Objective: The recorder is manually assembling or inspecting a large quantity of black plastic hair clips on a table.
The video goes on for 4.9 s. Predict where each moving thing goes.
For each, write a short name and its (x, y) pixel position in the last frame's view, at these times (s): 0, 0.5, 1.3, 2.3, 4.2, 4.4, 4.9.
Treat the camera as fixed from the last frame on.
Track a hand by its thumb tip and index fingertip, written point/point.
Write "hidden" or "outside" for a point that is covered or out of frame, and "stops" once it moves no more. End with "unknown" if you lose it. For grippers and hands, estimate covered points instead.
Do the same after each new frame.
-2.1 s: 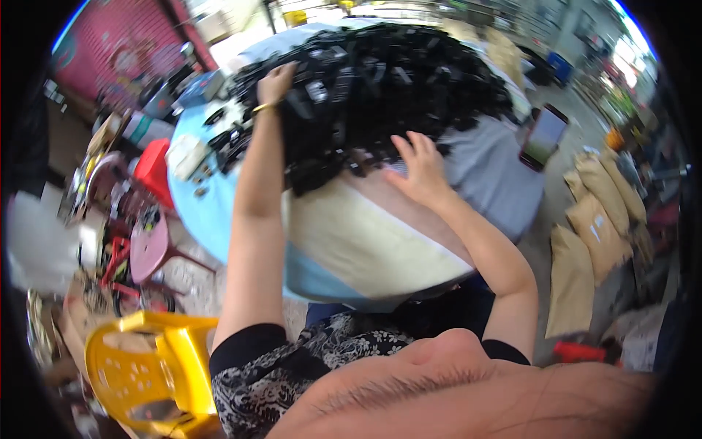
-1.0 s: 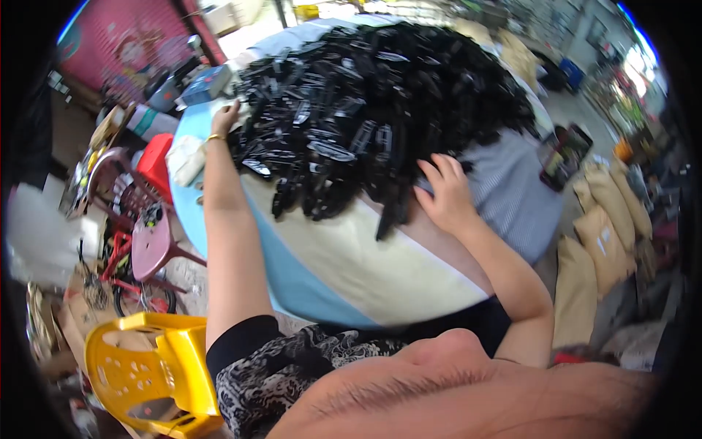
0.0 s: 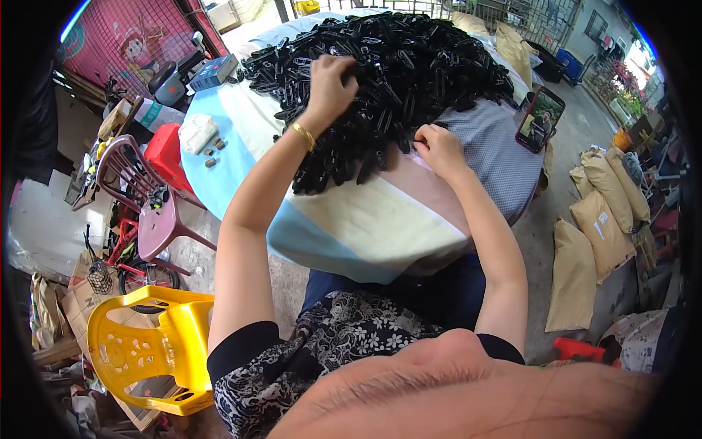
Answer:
black plastic hair clip: hidden (420, 201) (403, 134) (381, 155) (392, 203) stops
black plastic hair clip: hidden hidden hidden hidden (388, 151) (389, 146) (381, 137)
left hand: (350, 80)/(350, 62) (404, 201)/(416, 192) (400, 149)/(404, 128) (382, 137)/(399, 142) (387, 155)/(390, 141) (382, 152)/(387, 137) (377, 141)/(381, 133)
right hand: (414, 145)/(419, 142) (429, 142)/(426, 135) (410, 126)/(414, 118) (396, 151)/(395, 146) (424, 122)/(425, 109) (406, 130)/(407, 119) (395, 142)/(393, 136)

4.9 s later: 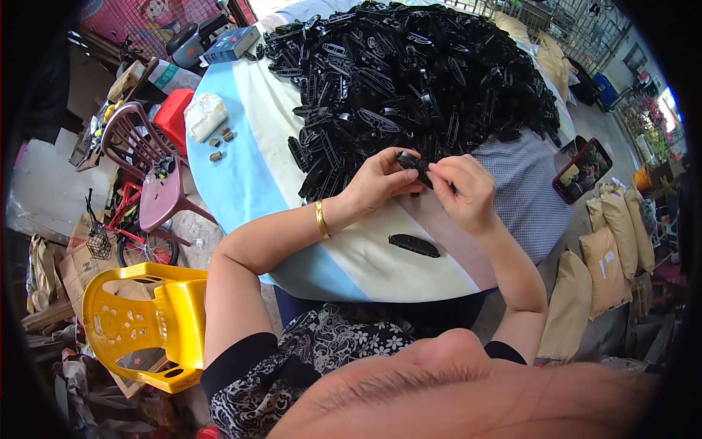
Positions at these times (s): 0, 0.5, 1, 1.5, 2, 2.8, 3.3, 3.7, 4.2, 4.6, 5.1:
black plastic hair clip: (418, 170) (409, 188) (423, 179) (427, 231) stops
black plastic hair clip: hidden hidden hidden hidden (407, 166) (420, 187) (419, 184) (422, 178) (420, 172) (406, 198) (419, 184)
left hand: (411, 168)/(417, 156) (414, 169)/(422, 186) (411, 193)/(423, 171) (412, 213)/(431, 192) (409, 176)/(410, 160) (416, 189)/(420, 174) (415, 188)/(421, 171) (414, 173)/(422, 160) (410, 167)/(420, 156) (417, 173)/(423, 188) (410, 198)/(424, 172)
right hand: (432, 176)/(432, 171) (434, 188)/(426, 181) (431, 188)/(434, 166) (443, 215)/(449, 204) (446, 193)/(439, 188) (440, 187)/(445, 186) (429, 186)/(431, 183) (445, 167)/(449, 162) (434, 179)/(438, 177) (433, 197)/(425, 193) (427, 196)/(426, 171)

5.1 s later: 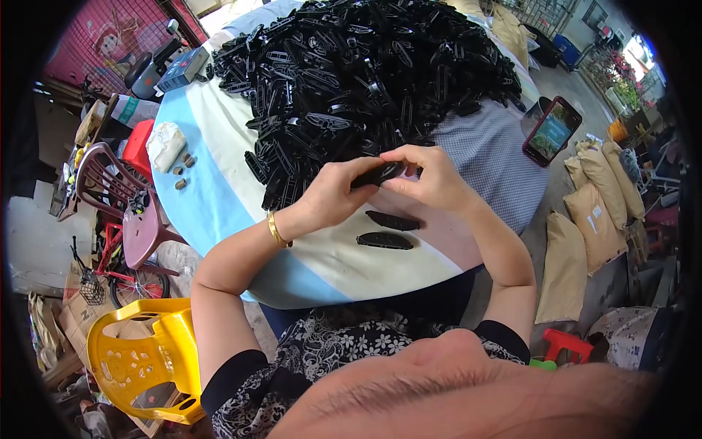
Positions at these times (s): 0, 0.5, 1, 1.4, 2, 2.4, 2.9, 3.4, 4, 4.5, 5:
black plastic hair clip: (377, 175) (398, 225) (393, 226) stops
black plastic hair clip: hidden hidden hidden (386, 155) (377, 156) (374, 170) (369, 174) (386, 170) (423, 263) stops
left hand: (371, 191)/(381, 161) (383, 226)/(405, 199) (377, 160)/(389, 145) (384, 166)/(386, 146) (380, 163)/(381, 150) (373, 150)/(385, 160) (376, 160)/(383, 171) (379, 183)/(386, 164) (328, 139)/(335, 112) (379, 160)/(377, 137) (373, 151)/(379, 139)
right hand: (388, 186)/(383, 160) (420, 154)/(425, 137) (412, 165)/(416, 154) (406, 145)/(413, 136) (398, 160)/(399, 157) (398, 172)/(388, 167) (401, 171)/(389, 165) (397, 179)/(397, 160) (421, 149)/(424, 138) (400, 151)/(409, 142) (404, 154)/(405, 149)

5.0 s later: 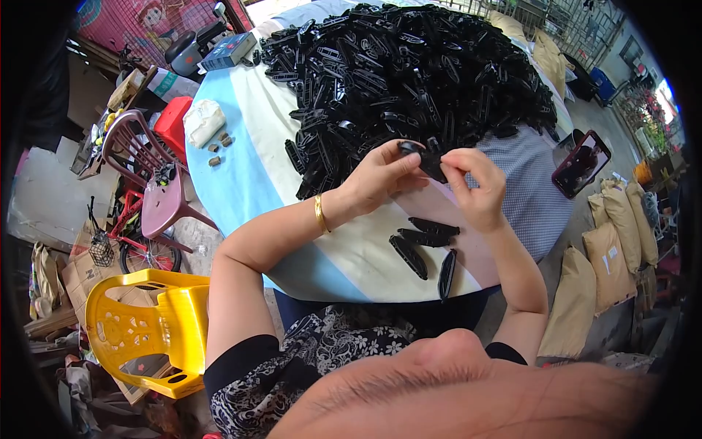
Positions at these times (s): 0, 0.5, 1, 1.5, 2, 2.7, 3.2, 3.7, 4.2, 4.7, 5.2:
black plastic hair clip: (424, 160) (411, 184) (425, 177) (440, 210) stops
black plastic hair clip: hidden hidden hidden hidden (413, 157) (422, 171) (415, 182) (423, 174) (414, 179) (425, 206) (416, 215)
left hand: (414, 158)/(421, 148) (418, 166)/(426, 180) (415, 191)/(425, 172) (378, 155)/(379, 131) (414, 165)/(417, 151) (425, 181)/(418, 159) (419, 158)/(427, 166) (419, 180)/(427, 170) (416, 185)/(424, 179) (419, 216)/(436, 191) (399, 130)/(400, 113)
right hand: (445, 166)/(446, 161) (438, 182)/(431, 178) (430, 188)/(431, 168) (464, 157)/(462, 145) (458, 163)/(460, 156) (433, 169)/(434, 162) (432, 179)/(434, 168) (431, 176)/(432, 166) (426, 187)/(425, 174) (455, 161)/(449, 148) (468, 142)/(473, 135)

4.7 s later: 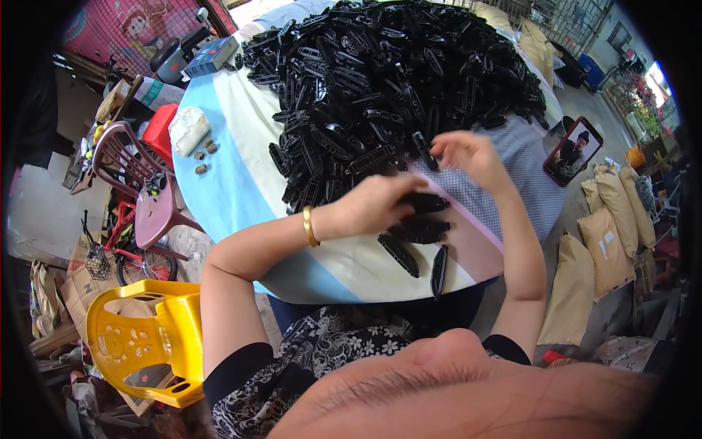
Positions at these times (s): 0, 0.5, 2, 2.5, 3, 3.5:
black plastic hair clip: hidden hidden hidden (409, 141) (413, 156) (410, 160)
left hand: (407, 213)/(423, 187) (382, 127)/(382, 109) (394, 159)/(393, 136) (389, 141)/(396, 123) (397, 150)/(399, 136) (405, 164)/(402, 131)
right hand: (441, 155)/(434, 141) (454, 134)/(458, 127) (456, 139)/(454, 125) (433, 149)/(428, 137) (423, 155)/(425, 147) (413, 174)/(413, 157)

